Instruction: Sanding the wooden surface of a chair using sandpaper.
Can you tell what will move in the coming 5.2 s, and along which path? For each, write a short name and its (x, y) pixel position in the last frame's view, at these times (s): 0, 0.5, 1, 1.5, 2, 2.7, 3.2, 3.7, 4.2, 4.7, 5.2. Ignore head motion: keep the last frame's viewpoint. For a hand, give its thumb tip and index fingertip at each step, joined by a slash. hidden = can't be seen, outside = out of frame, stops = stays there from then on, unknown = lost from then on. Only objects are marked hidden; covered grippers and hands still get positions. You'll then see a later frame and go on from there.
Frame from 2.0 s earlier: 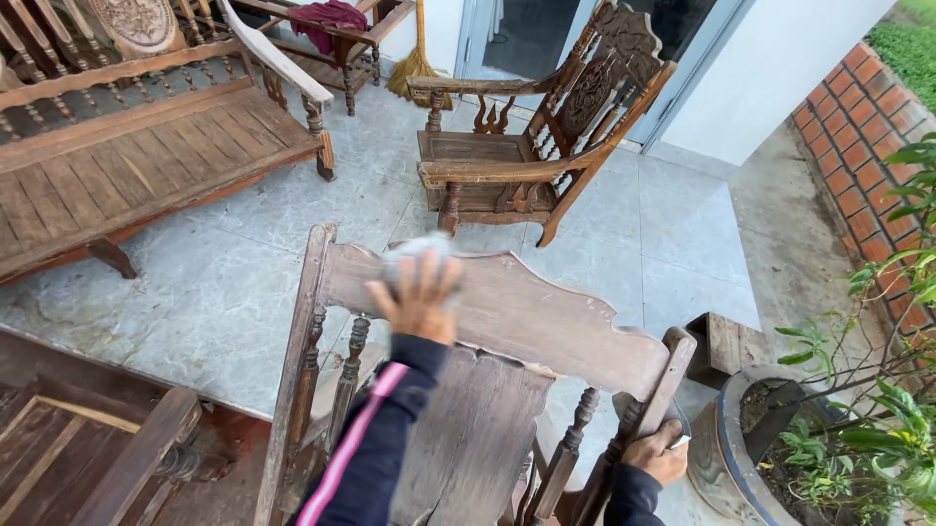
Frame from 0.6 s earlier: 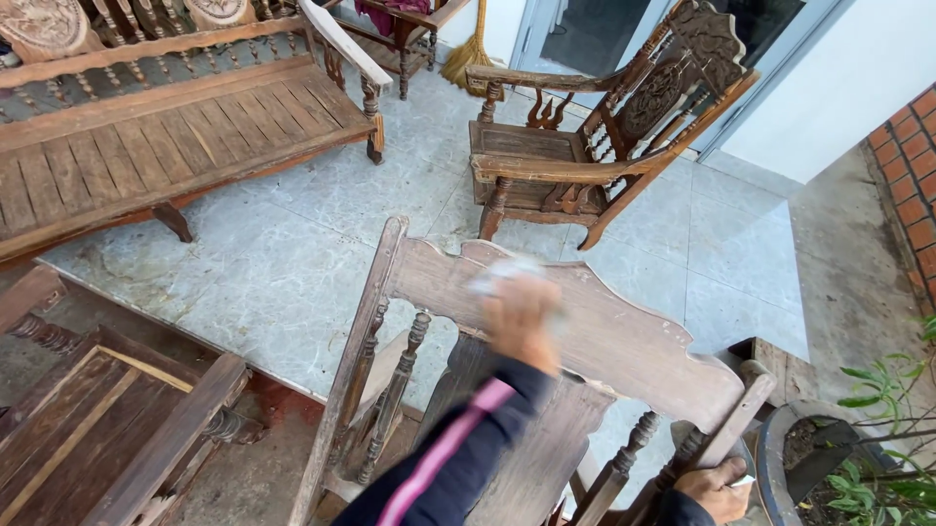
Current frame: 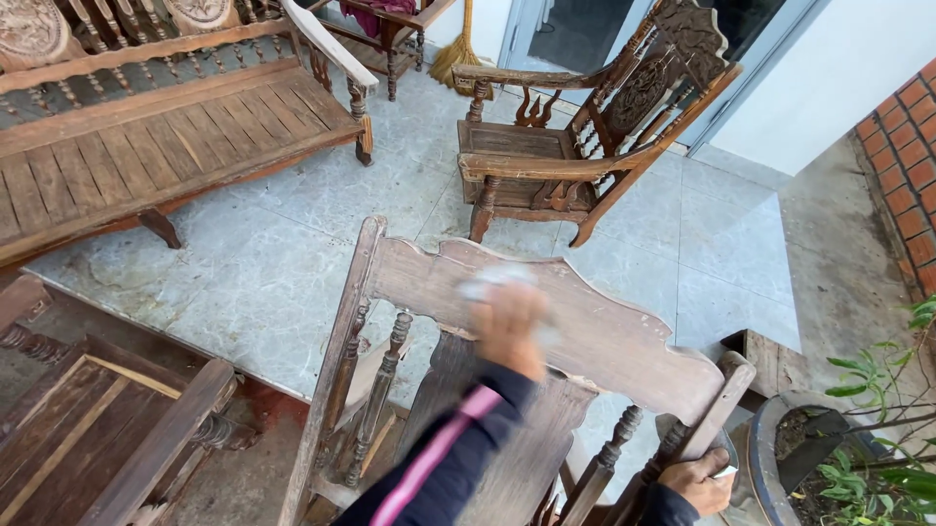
dark grey sandpaper piece: (505, 288) (439, 242) (443, 249) (447, 246) (446, 252) (445, 252) (447, 256) (443, 257) (440, 259) (437, 258) (356, 297)
whitish sandpaper piece: (724, 472) (732, 430) (532, 326) (494, 305) (533, 343) (575, 350) (534, 330) (541, 301) (530, 272) (526, 268) (489, 422)
left hand: (532, 321)/(535, 302) (456, 290)/(471, 252) (453, 260)/(458, 228) (448, 266)/(459, 225) (440, 272)/(457, 227) (437, 268)/(453, 224) (439, 270)/(454, 226) (437, 273)/(452, 228) (433, 276)/(447, 227) (428, 273)/(443, 227) (359, 308)/(339, 270)
right hand: (725, 449)/(712, 453) (705, 444)/(726, 430) (524, 352)/(522, 317) (498, 334)/(491, 298) (548, 370)/(552, 335) (569, 371)/(589, 346) (539, 351)/(545, 321) (546, 332)/(546, 292) (539, 304)/(532, 262) (525, 311)/(517, 259) (489, 441)/(474, 406)

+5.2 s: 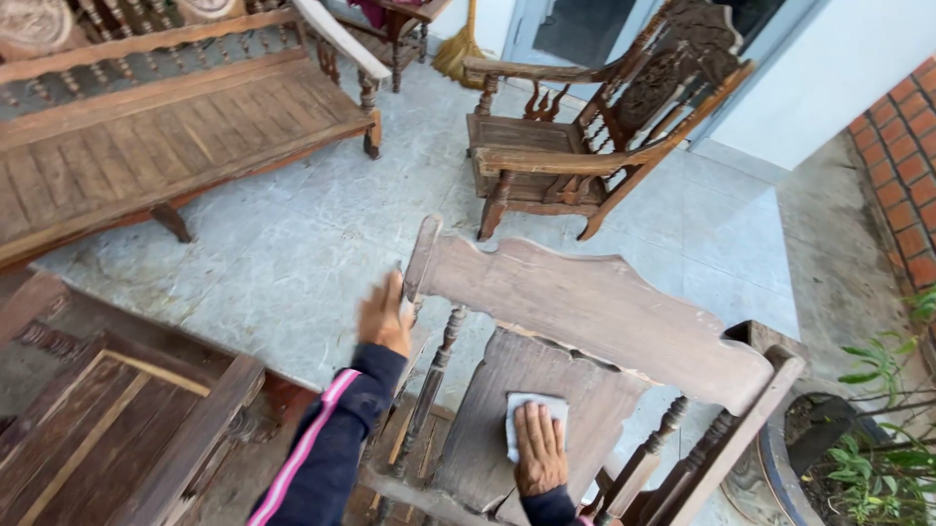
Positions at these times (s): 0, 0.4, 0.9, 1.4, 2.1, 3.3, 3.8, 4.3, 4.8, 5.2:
dark grey sandpaper piece: (405, 297) (399, 314) (396, 312) (393, 311) (388, 310) (381, 310) (383, 310) (388, 311) (439, 336) (492, 477)
whitish sandpaper piece: (537, 422) (509, 406) (517, 354) (524, 360) (588, 377) (622, 386) (625, 380) (583, 422) (561, 461) (589, 457)
left hand: (406, 308)/(390, 269) (402, 328)/(374, 286) (400, 326)/(372, 287) (398, 320)/(369, 284) (395, 319)/(365, 282) (389, 319)/(363, 283) (388, 318)/(363, 283) (392, 320)/(367, 284) (447, 359)/(459, 335) (491, 502)/(525, 482)
right hand: (536, 441)/(522, 407) (507, 421)/(495, 393) (500, 386)/(496, 348) (501, 377)/(501, 354) (559, 419)/(570, 375) (590, 420)/(607, 382) (589, 409)/(610, 373) (557, 451)/(577, 410) (548, 482)/(552, 448) (579, 481)/(583, 440)

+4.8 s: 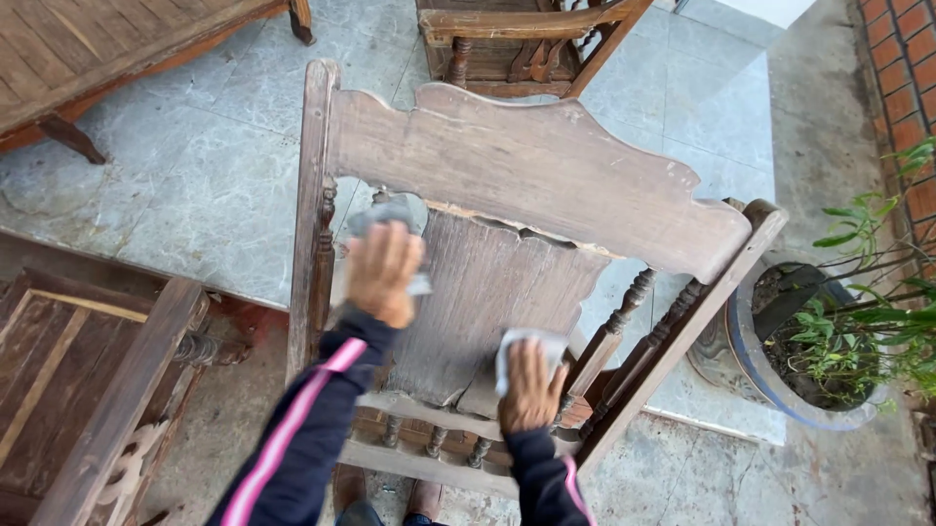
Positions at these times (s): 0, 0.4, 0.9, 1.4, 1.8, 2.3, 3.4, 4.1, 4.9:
dark grey sandpaper piece: (386, 238) (463, 379) (494, 298) (502, 249) (530, 256) (541, 253) (537, 253) (546, 255) (544, 257)
whitish sandpaper piece: (531, 357) (558, 350) (573, 307) (549, 379) (595, 404) (581, 393) (623, 346) (573, 429) (665, 386)
left hand: (400, 264)/(408, 234) (464, 401)/(495, 380) (505, 324)/(527, 296) (521, 300)/(536, 259) (517, 297)/(558, 268) (542, 294)/(580, 258) (549, 302)/(579, 265) stops
right hand: (518, 377)/(520, 345) (549, 373)/(552, 334) (543, 340)/(556, 296) (543, 410)/(536, 365) (569, 426)/(589, 395) (556, 408)/(575, 378) (582, 370)/(621, 344) (572, 462)/(579, 424) (639, 396)/(673, 367)

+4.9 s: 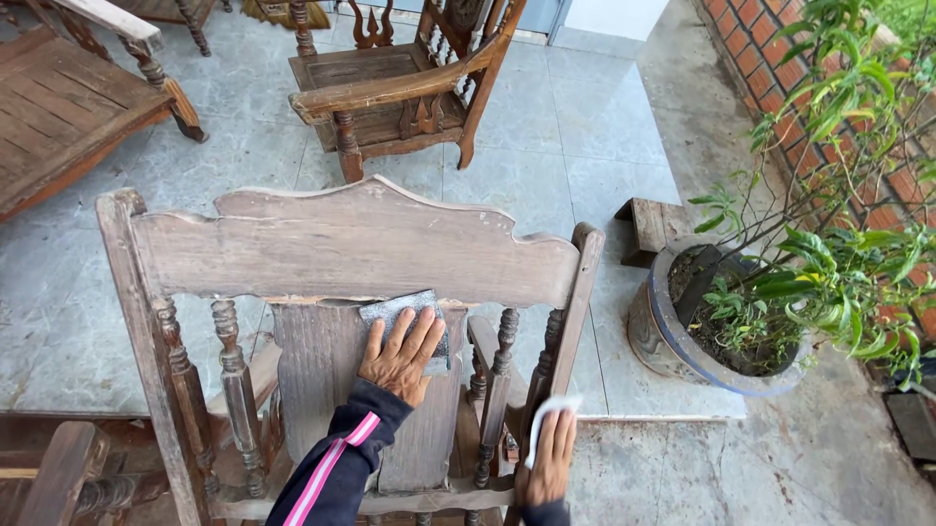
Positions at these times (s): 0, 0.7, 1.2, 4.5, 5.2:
dark grey sandpaper piece: (405, 323) (405, 318) (414, 440) (298, 525) outside
whitish sandpaper piece: (553, 424) (547, 430) (543, 438) (516, 418) (324, 329)
left hand: (425, 360)/(439, 324) (430, 361)/(440, 320) (411, 463)/(439, 430) outside/(316, 516) outside
right hand: (533, 439)/(555, 403) (532, 447)/(555, 419) (527, 447)/(554, 429) (493, 414)/(502, 397) (338, 362)/(301, 346)

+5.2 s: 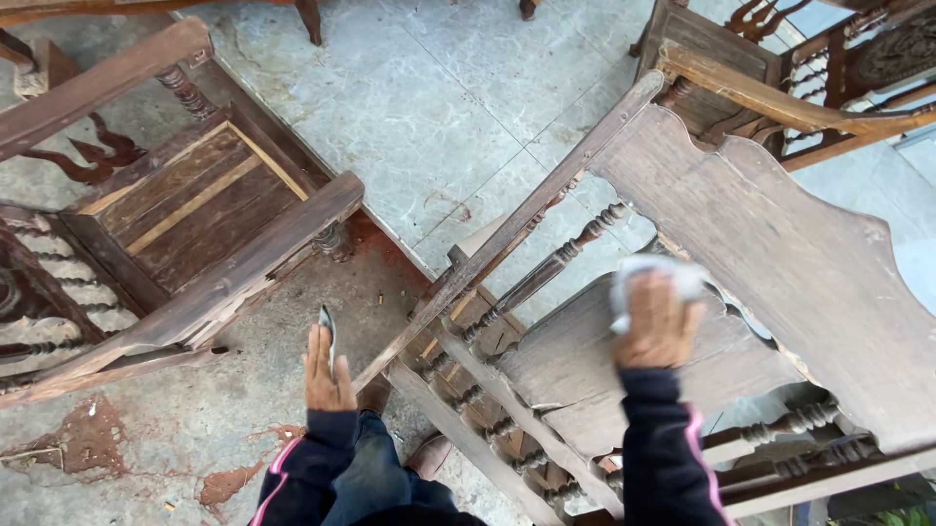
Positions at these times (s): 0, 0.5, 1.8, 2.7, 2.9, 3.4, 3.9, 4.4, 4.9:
dark grey sandpaper piece: (328, 336) (459, 289) (449, 301) (447, 304) (446, 305) (441, 306) (439, 321) (378, 333) (311, 385)
whitish sandpaper piece: (655, 288) (553, 346) (603, 130) (507, 240) (648, 105) (656, 107) (617, 140) (465, 306) (407, 335)
left hand: (343, 355)/(325, 324) (460, 309)/(453, 273) (449, 323)/(442, 291) (446, 323)/(441, 293) (446, 323)/(441, 292) (444, 321)/(438, 289) (446, 333)/(439, 300) (378, 346)/(367, 324) (316, 401)/(301, 388)
right hand: (629, 317)/(634, 287) (558, 362)/(557, 336) (573, 179)/(569, 143) (517, 246)/(499, 217) (597, 145)/(606, 108) (614, 152)/(624, 101) (610, 172)/(597, 138) (484, 321)/(458, 290) (418, 351)/(399, 325)

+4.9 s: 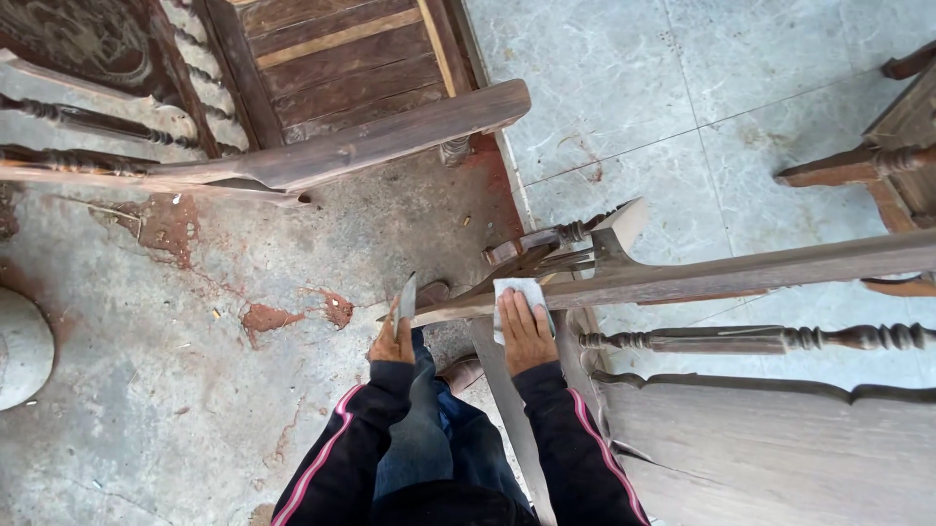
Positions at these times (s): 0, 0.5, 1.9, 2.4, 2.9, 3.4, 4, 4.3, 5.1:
dark grey sandpaper piece: (405, 301) (393, 315) (773, 280) (752, 273) (749, 266) (752, 263) (750, 263) (757, 270) (765, 276)
whitish sandpaper piece: (519, 305) (528, 299) outside outside outside outside (920, 399) outside outside
left hand: (405, 320)/(395, 299) (392, 337)/(385, 323) (770, 291)/(795, 251) (756, 281)/(777, 243) (758, 277)/(773, 238) (764, 275)/(780, 233) (760, 276)/(774, 234) (764, 280)/(784, 239) (750, 283)/(794, 241)
right hand: (521, 324)/(517, 292) (528, 325)/(523, 292) outside outside outside outside (883, 414)/outside outside (901, 310)/outside

